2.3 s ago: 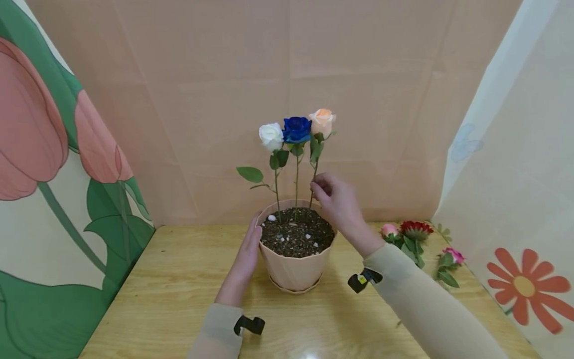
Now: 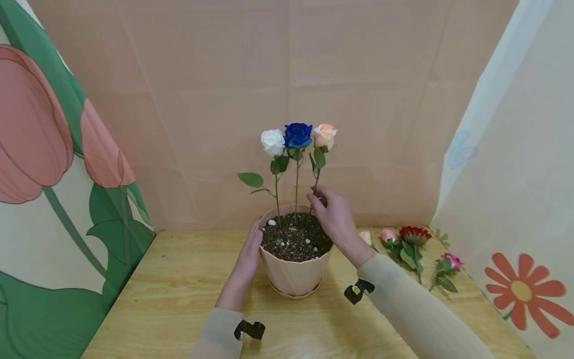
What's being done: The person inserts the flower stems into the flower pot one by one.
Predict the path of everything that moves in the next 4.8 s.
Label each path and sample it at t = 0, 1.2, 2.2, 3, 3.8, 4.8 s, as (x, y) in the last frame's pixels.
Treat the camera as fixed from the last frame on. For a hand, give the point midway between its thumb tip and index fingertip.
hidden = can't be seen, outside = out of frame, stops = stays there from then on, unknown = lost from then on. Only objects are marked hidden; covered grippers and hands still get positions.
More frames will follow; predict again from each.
right hand: (320, 192) (370, 202) (398, 254) (402, 273) (405, 275) (400, 279)

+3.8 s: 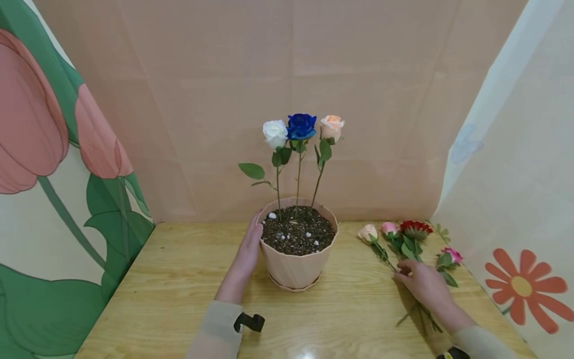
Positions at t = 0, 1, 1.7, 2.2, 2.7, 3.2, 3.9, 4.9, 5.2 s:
peach rose: (375, 244) (367, 245) (371, 214) (381, 186) (384, 156) (373, 128) (307, 138) (283, 156) (280, 161)
right hand: (407, 270) (401, 275) (398, 252) (394, 230) (382, 206) (357, 184) (304, 184) (290, 197) (287, 200)

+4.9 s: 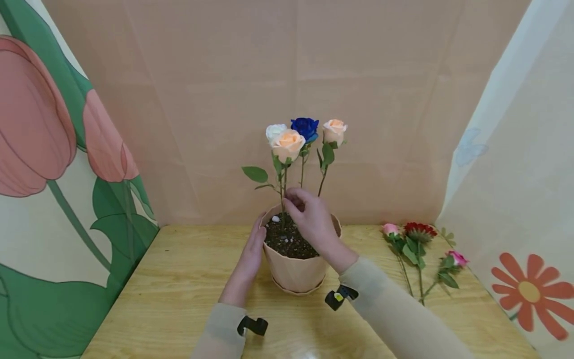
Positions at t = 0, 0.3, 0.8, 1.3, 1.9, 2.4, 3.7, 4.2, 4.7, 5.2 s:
peach rose: (286, 160) (283, 164) (283, 167) (276, 167) stops
right hand: (293, 200) (290, 203) (291, 205) (289, 206) (300, 206) (342, 207) (428, 240) (443, 261) (436, 274) (433, 273)

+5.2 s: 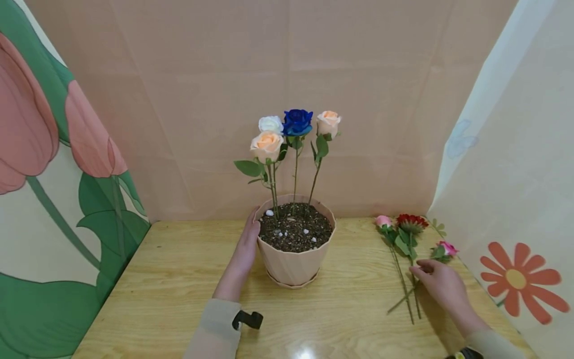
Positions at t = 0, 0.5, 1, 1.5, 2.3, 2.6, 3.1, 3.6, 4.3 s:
hot pink rose: (441, 254) (438, 253) (443, 254) (440, 253) (434, 246) (446, 241) (441, 205) (421, 171) (396, 131)
right hand: (425, 264) (422, 266) (431, 274) (430, 280) (433, 281) (439, 271) (430, 244) (410, 219) (371, 184)

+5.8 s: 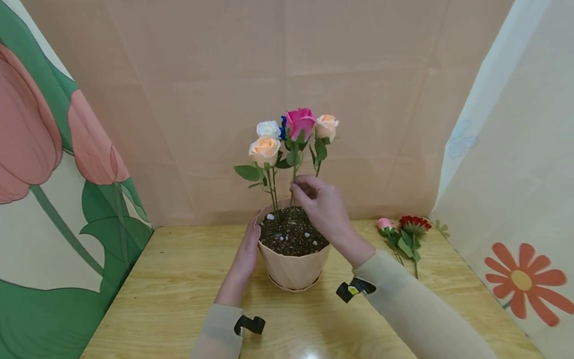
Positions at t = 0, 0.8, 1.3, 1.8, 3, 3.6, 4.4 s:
hot pink rose: (298, 143) (297, 159) (291, 164) (293, 162) stops
right hand: (302, 186) (302, 199) (298, 203) (299, 202) (314, 205) (356, 212) (408, 224)

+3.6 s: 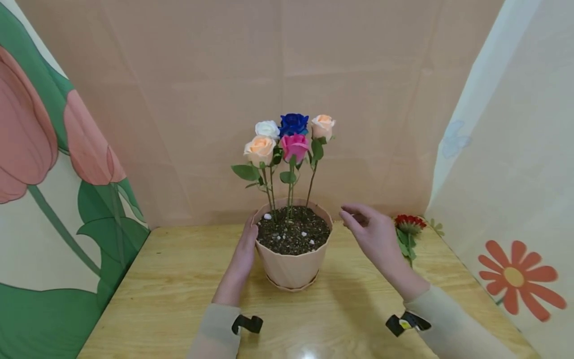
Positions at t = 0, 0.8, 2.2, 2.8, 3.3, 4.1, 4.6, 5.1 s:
red flower: (410, 230) (410, 230) (410, 230) (410, 230) (409, 229) (410, 229) (408, 218) (401, 193)
right hand: (352, 210) (403, 222) (426, 260) (426, 264) (424, 265) (424, 267) (426, 257) (418, 241)

